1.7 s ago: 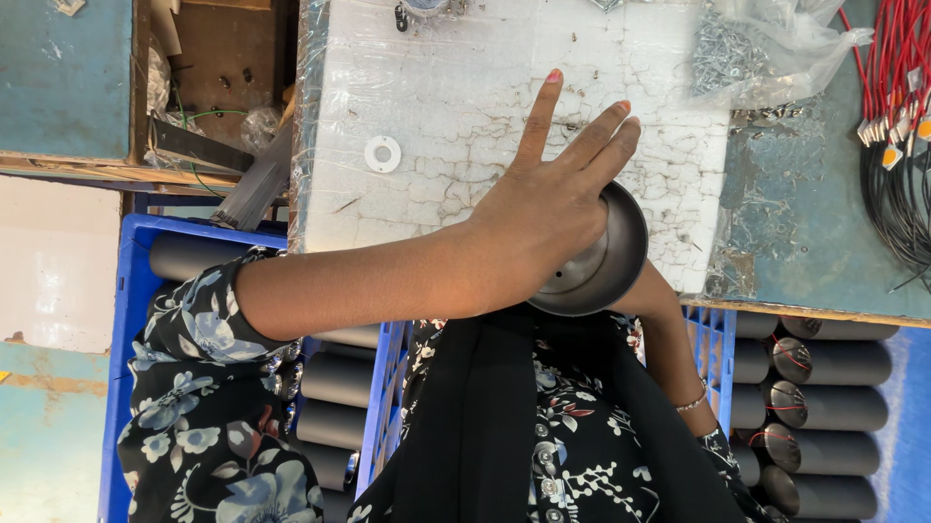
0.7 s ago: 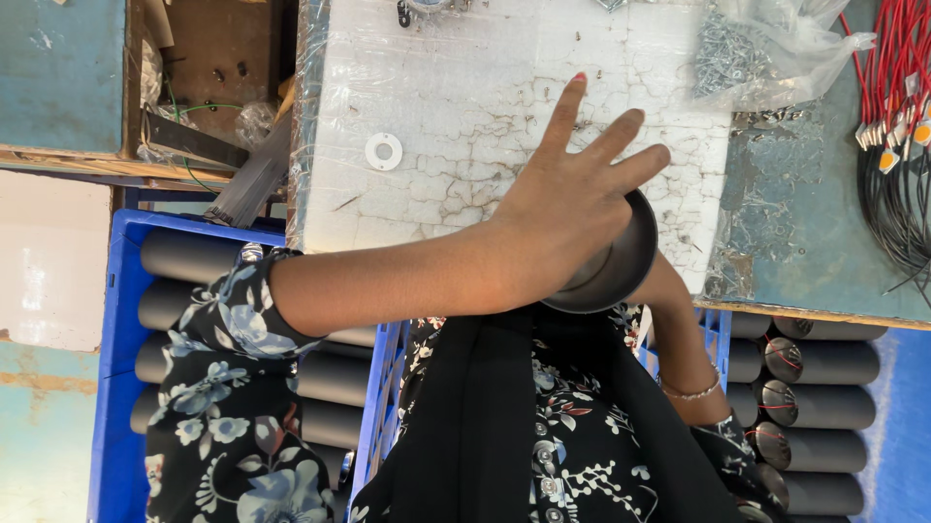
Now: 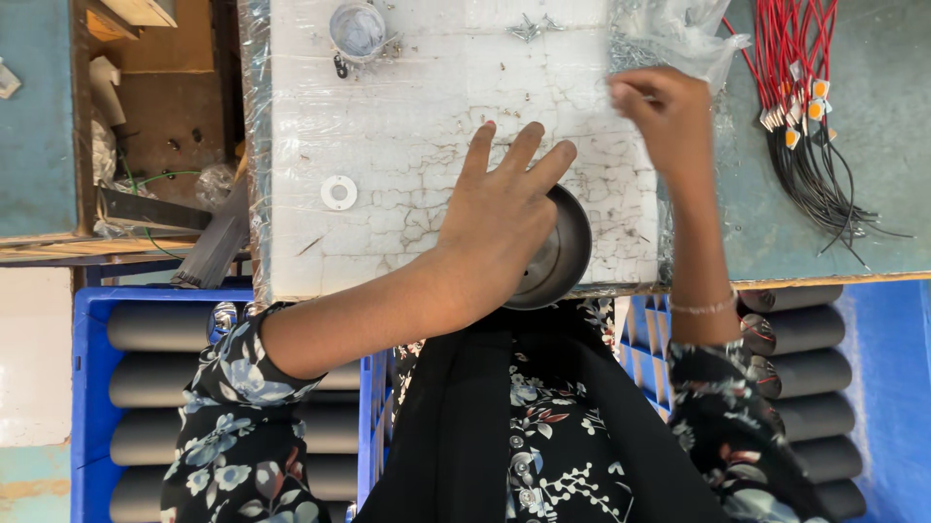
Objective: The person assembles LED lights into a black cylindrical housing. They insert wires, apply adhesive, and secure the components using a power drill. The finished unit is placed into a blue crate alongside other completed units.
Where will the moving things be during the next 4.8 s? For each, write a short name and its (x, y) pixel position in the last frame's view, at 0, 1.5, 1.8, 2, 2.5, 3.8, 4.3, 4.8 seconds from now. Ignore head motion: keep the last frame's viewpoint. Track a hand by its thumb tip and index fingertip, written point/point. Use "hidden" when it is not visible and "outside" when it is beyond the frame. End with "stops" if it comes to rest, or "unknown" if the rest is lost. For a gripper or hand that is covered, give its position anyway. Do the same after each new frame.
black cylindrical housing: (531, 247) (539, 241) (540, 241) (539, 238) (540, 237) (539, 230) (540, 228) (529, 228)
green power drill: hidden hidden hidden hidden hidden (751, 179) (756, 174) (758, 160)
left hand: (505, 245)/(511, 229) (522, 252)/(524, 229) (520, 249)/(522, 228) (518, 248)/(519, 232) (514, 247)/(523, 226) (534, 244)/(533, 217) (529, 248)/(523, 219) (534, 248)/(533, 248)
right hand: (618, 88)/(616, 83) outside outside outside outside outside/(694, 149) outside/(820, 83) (887, 123)/(856, 154)

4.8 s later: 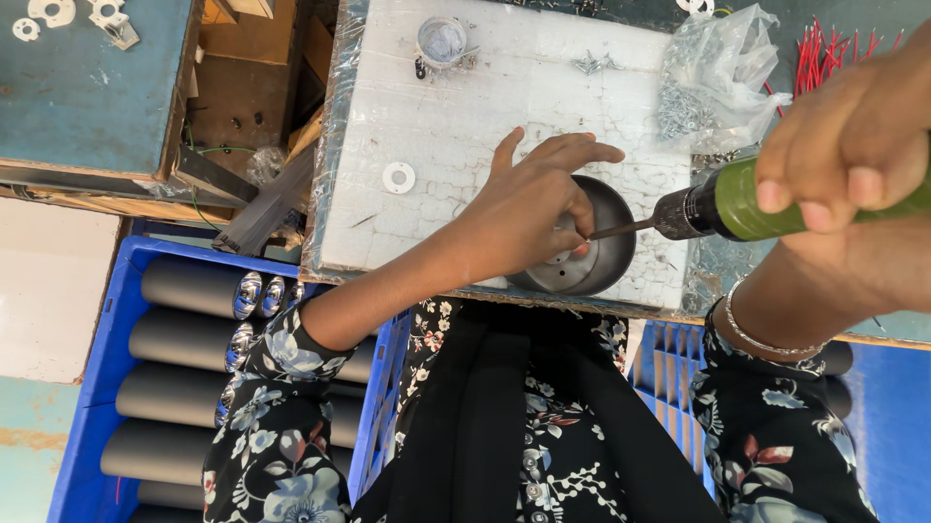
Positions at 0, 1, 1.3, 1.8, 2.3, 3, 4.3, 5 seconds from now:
green power drill: (800, 189) (801, 179) (801, 173) (810, 172) (805, 174) (797, 181) (841, 113) (825, 128)
left hand: (575, 254)/(575, 253) (585, 246)/(573, 249) (586, 241)/(574, 247) (557, 243)/(559, 235) (544, 241)/(542, 238) (557, 233)/(558, 234) (567, 122)/(568, 115) (539, 111)/(513, 106)
right hand: (921, 163)/(889, 193) outside/(902, 184) outside/(897, 166) outside/(881, 98) outside/(793, 132) outside/(730, 161) outside/(873, 79) outside/(896, 77)

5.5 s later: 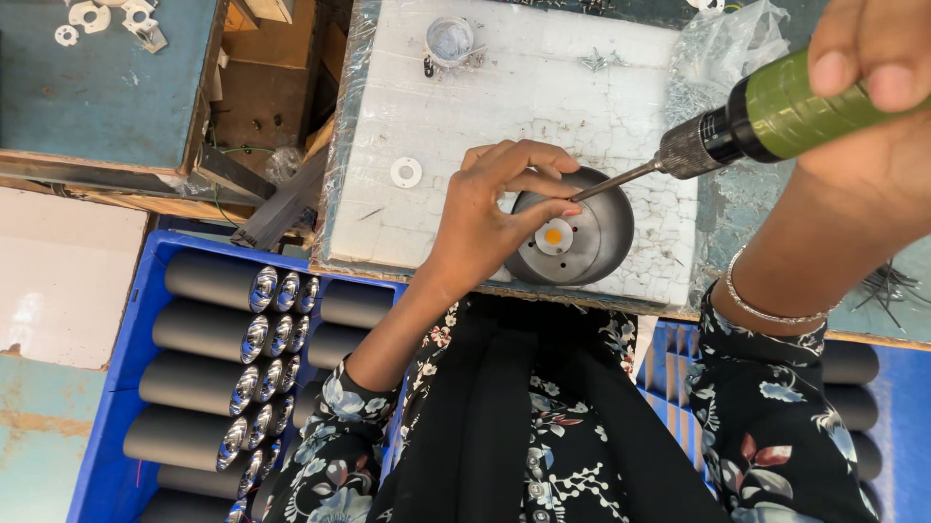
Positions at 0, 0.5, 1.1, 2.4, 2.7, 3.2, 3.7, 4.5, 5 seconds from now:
green power drill: (822, 96) (805, 87) (812, 97) (784, 120) (774, 118) (766, 121) (753, 87) (761, 81) (727, 91)
left hand: (577, 211)/(566, 168) (583, 256)/(537, 129) (550, 305)/(523, 143) (553, 234)/(561, 212) (559, 234)/(568, 212) (560, 241)/(563, 218) (555, 231)/(564, 218) (544, 193)/(587, 163) (555, 184)/(584, 164)
right hand: outside/(905, 89) outside/(873, 77) outside/(831, 56) outside/(799, 68) outside/(780, 79) (910, 199)/(752, 86) (909, 135)/(709, 81) (659, 73)/(697, 53) (608, 102)/(640, 79)

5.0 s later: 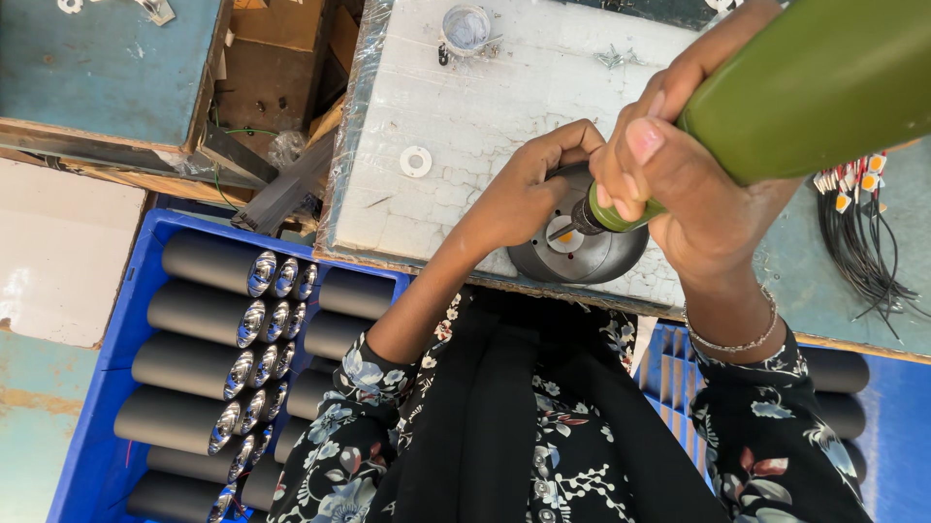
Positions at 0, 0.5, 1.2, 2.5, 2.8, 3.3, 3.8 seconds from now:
black cylindrical housing: (577, 230) (571, 235) (577, 224) (806, 413) outside (758, 396) hidden
green power drill: (771, 113) (761, 131) (780, 54) hidden hidden hidden hidden
left hand: (570, 191)/(602, 173) (581, 186)/(602, 172) (570, 177)/(588, 161) (738, 388)/(763, 302) (603, 264)/(612, 251) (604, 269)/(607, 267) (608, 285)/(602, 287)
right hand: (647, 115)/(681, 94) (619, 119)/(741, 76) (674, 55)/(702, 64) (792, 487)/(800, 433) outside (756, 386)/(748, 416) (806, 374)/(800, 405)

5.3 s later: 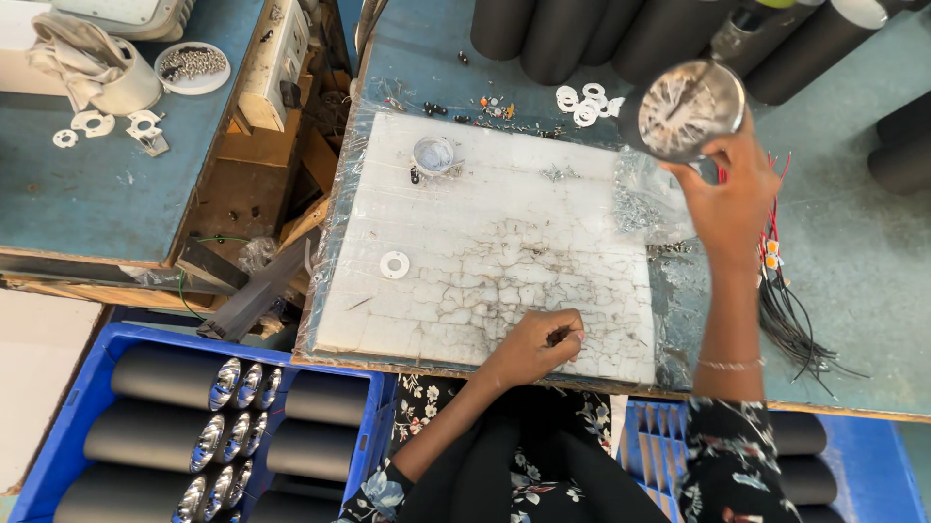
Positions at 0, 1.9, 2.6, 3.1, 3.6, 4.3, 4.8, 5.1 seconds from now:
black cylindrical housing: (685, 112) (590, 284) stops
LED chip with red and black wires: hidden (901, 274) (654, 305) (599, 287) (594, 321) (615, 284) (648, 249) (646, 250)
left hand: (578, 339)/(568, 347) (589, 331)/(570, 235) (469, 263)/(458, 252) (573, 259)/(563, 250) (570, 277)/(558, 276) (570, 272)/(556, 271) (552, 264)/(556, 248) (552, 267)/(558, 252)
right hand: (659, 162)/(710, 149) (835, 300)/(843, 288) (838, 367)/(809, 343) (676, 297)/(682, 286) (631, 306)/(631, 287) (619, 300)/(619, 280) (601, 290)/(603, 273) (599, 289)/(602, 272)

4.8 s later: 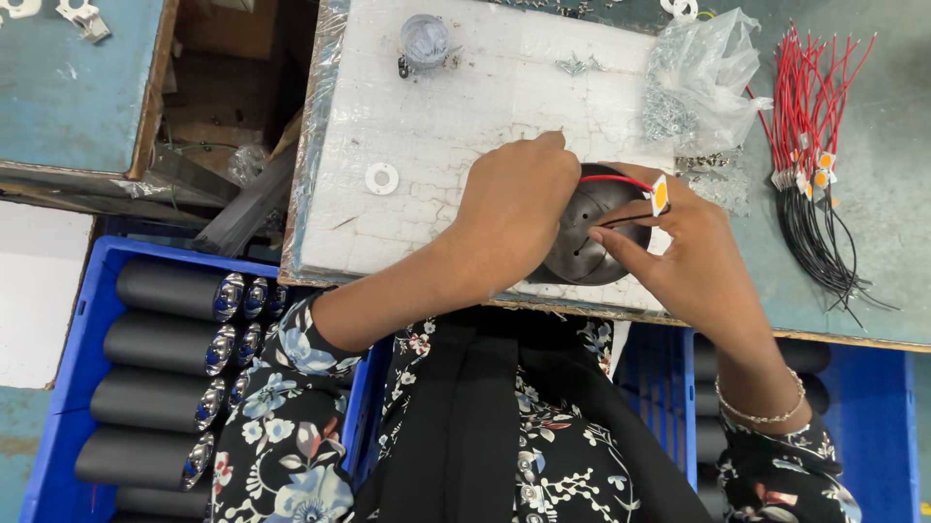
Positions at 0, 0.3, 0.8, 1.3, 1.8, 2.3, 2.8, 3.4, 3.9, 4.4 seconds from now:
black cylindrical housing: (589, 225) (589, 225) (572, 227) (568, 228) (569, 226) (571, 231) (562, 231) (557, 220) (576, 230) (581, 238)
LED chip with red and black wires: (659, 195) (656, 197) (638, 190) (616, 182) (634, 202) (596, 201) (584, 206) (560, 190) (584, 236) (583, 222)
left hand: (545, 207)/(551, 189) (545, 211)/(553, 193) (548, 220)/(545, 197) (527, 192)/(528, 183) (563, 183)/(559, 185) (556, 197)/(557, 192) (544, 206)/(550, 195) (522, 199)/(527, 195) (557, 281)/(537, 243) (554, 240)/(550, 225)
right hand: (598, 240)/(602, 222) (597, 240)/(602, 221) (584, 236)/(591, 213) (584, 242)/(589, 222) (588, 242)/(588, 223) (580, 247)/(583, 220) (566, 252)/(563, 222) (536, 301)/(589, 191) (580, 300)/(559, 237) (624, 242)/(629, 218)

